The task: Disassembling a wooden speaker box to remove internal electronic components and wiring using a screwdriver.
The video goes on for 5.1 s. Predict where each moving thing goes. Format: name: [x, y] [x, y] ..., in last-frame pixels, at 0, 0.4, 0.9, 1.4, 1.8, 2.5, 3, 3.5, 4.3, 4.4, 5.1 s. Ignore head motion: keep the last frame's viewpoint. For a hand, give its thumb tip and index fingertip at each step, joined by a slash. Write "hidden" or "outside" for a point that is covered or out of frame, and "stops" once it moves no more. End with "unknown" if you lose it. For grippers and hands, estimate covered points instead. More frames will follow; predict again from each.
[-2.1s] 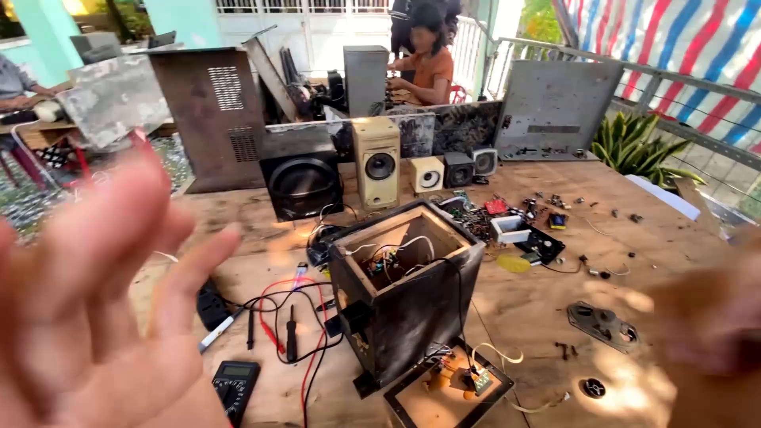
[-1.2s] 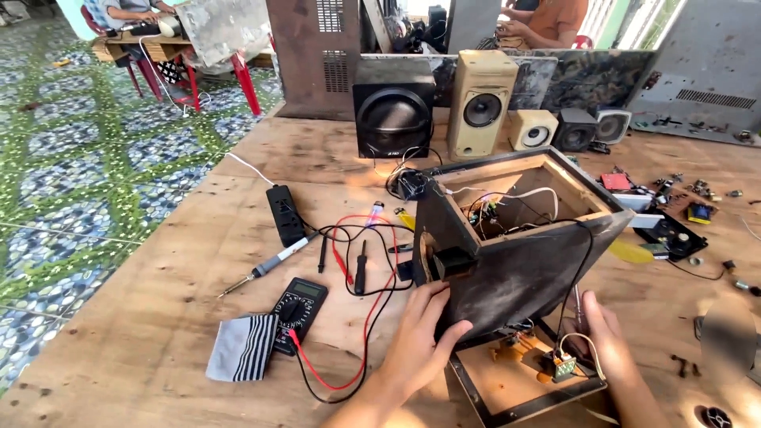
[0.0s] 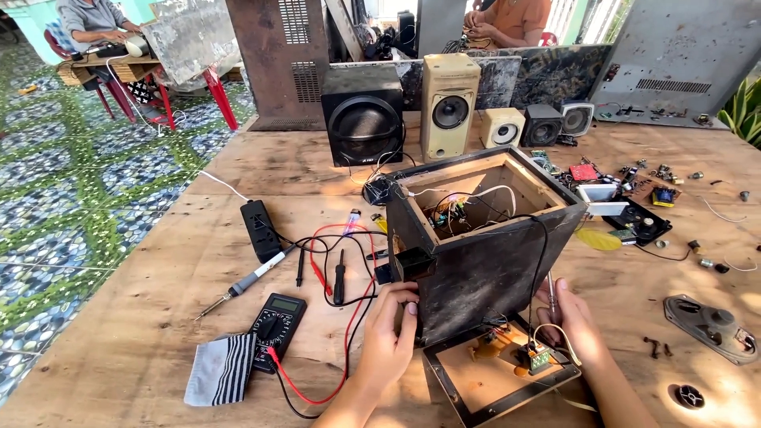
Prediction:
black wooden speaker box: [478, 244] [469, 245] [471, 253] [471, 253] [471, 253] [516, 250] [511, 249] stops
clear-handled screwdriver: [553, 301] [570, 282] [584, 290] [610, 268] [525, 349] [611, 391] [598, 382] [569, 405] [556, 404] [574, 399] [601, 407]
left hand: [410, 303]/[419, 302] [394, 295]/[401, 294] [361, 287]/[353, 276] [370, 297]/[363, 259] [365, 307]/[357, 256] [642, 299]/[630, 274] [682, 301]/[650, 254] [689, 306]/[650, 262] stops
right hand: [559, 280]/[526, 283] [573, 276]/[547, 278] [589, 274]/[562, 276] [615, 284]/[619, 266] [543, 363]/[543, 345] [594, 385]/[596, 361] [582, 389]/[587, 380] [573, 404]/[574, 404] [582, 427]/outside outside outside

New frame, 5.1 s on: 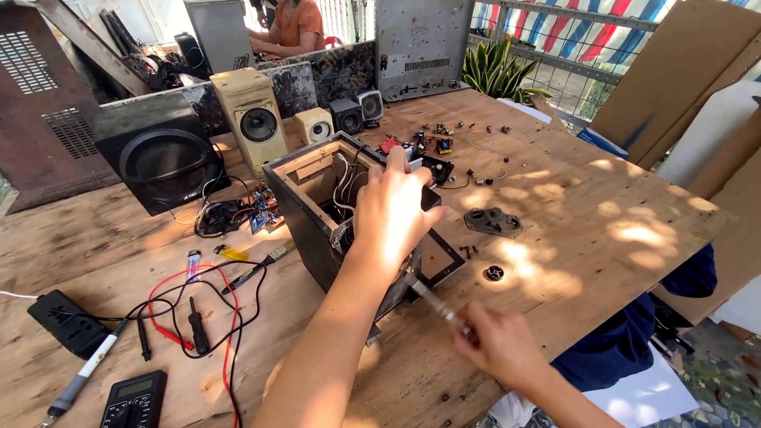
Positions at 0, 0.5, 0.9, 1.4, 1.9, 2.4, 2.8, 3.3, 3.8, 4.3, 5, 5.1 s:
clear-handled screwdriver: [442, 309] [450, 304] [477, 284] [447, 310] [447, 309] [439, 303] [425, 305] [442, 273] [445, 261] [437, 267] [417, 285] [415, 287]
right hand: [453, 327]/[465, 327] [454, 318]/[467, 313] [471, 308]/[476, 303] [453, 321]/[463, 318] [447, 326]/[457, 320] [439, 307]/[448, 308] [436, 304]/[441, 304] [436, 290]/[438, 290] [433, 262]/[444, 259] [423, 276]/[431, 277] [399, 315]/[414, 316] [419, 298]/[429, 308]

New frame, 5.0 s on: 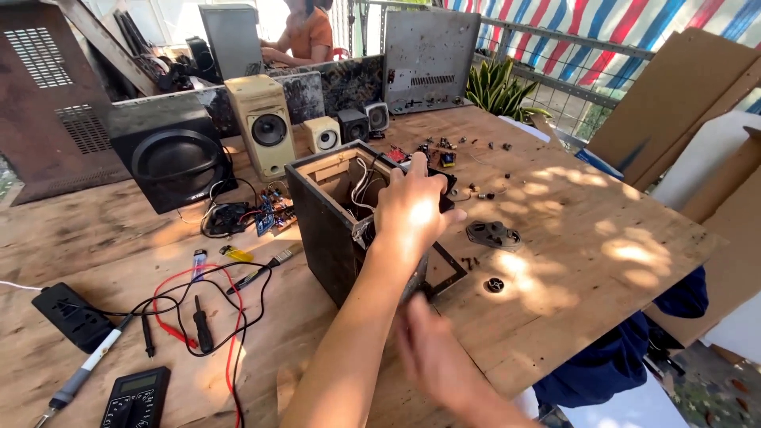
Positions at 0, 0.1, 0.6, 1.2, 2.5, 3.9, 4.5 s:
black wooden speaker box: [359, 232] [358, 229] [357, 228] [356, 227] [361, 228] [369, 242] [379, 233]
clear-handled screwdriver: [425, 290] [422, 293] hidden hidden hidden [487, 235] [418, 160]
left hand: [464, 213]/[434, 201] [462, 213]/[433, 199] [460, 215]/[432, 197] [463, 216]/[433, 201] [464, 217]/[437, 200] [460, 199]/[408, 170] [371, 210]/[338, 216]
right hand: [405, 319]/[420, 320] [426, 303]/[435, 313] [407, 312]/[416, 309] [416, 302]/[423, 302] [423, 304]/[423, 301] [492, 210]/[474, 220] [400, 190]/[416, 195]

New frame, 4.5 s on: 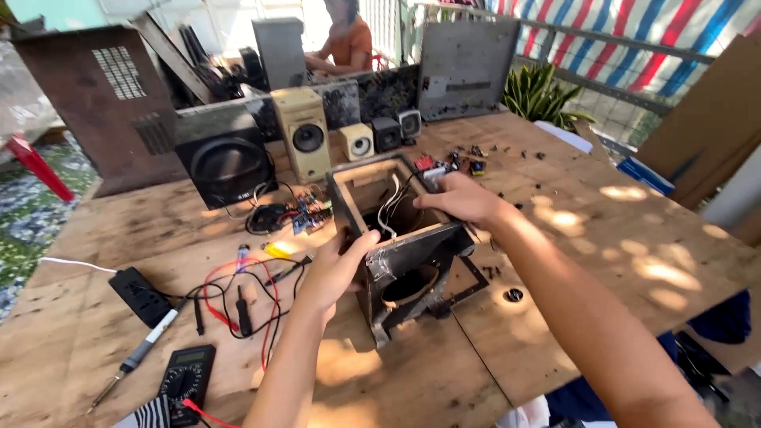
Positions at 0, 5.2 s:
black wooden speaker box: [395, 244] [395, 195]
clear-handled screwdriver: [435, 176] [461, 180]
right hand: [417, 204]/[433, 209] [444, 192]/[463, 192]

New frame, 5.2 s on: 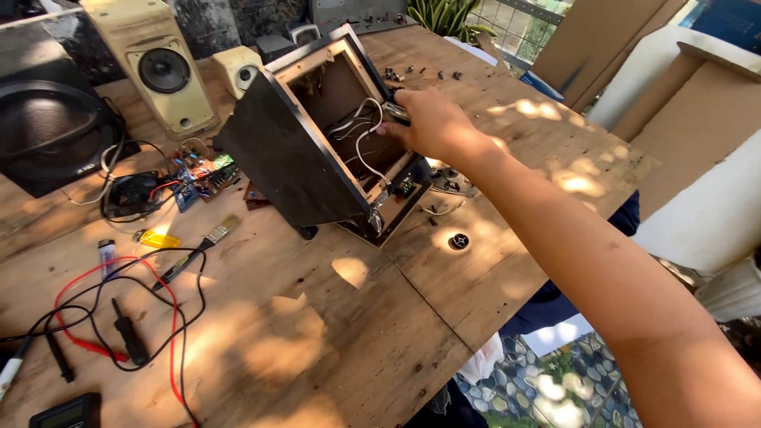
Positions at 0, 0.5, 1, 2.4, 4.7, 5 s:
black wooden speaker box: [319, 140] [323, 147] [299, 176] [285, 207] [323, 244] [326, 255]
clear-handled screwdriver: [398, 113] [402, 127] [369, 144] hidden hidden outside
speaker back panel with small circuit board and wires: [386, 216] [386, 216] [386, 216] [386, 216] hidden outside
right hand: [381, 130]/[402, 127] [387, 136]/[400, 134] [359, 159]/[382, 152] [478, 254]/[477, 196] unknown

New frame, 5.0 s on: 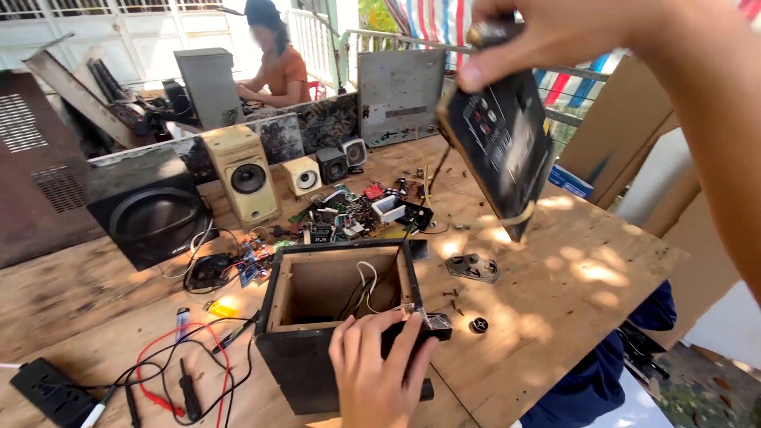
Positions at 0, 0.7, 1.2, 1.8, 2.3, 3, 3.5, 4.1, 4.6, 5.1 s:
black wooden speaker box: [342, 323] [348, 321] [348, 321] [348, 321] [340, 321] [354, 323] [364, 354] [369, 355] stops
clear-handled screwdriver: [493, 32] [574, 172] [513, 245] [446, 326] [381, 327] [421, 348] [431, 335] [484, 354] [417, 373] [486, 369]
speaker back panel with small circuit board and wires: [499, 143] [572, 259] [489, 283] [440, 278] stops
left hand: [431, 340]/[419, 319] [416, 289]/[406, 242] [365, 229]/[373, 234] [352, 261]/[355, 255] [304, 247]/[289, 263] [374, 294]/[353, 293] [403, 325]/[379, 323] [392, 301]/[403, 271] [396, 300]/[396, 255] [396, 306]/[394, 257]
right hand: [470, 90]/[530, 41] [613, 193]/[549, 200] [516, 236]/[505, 259] [407, 329]/[416, 297] [363, 354]/[372, 318] [389, 366]/[401, 343] [408, 331]/[411, 304] [452, 353]/[467, 355] [424, 345]/[424, 355] [450, 357]/[478, 362]

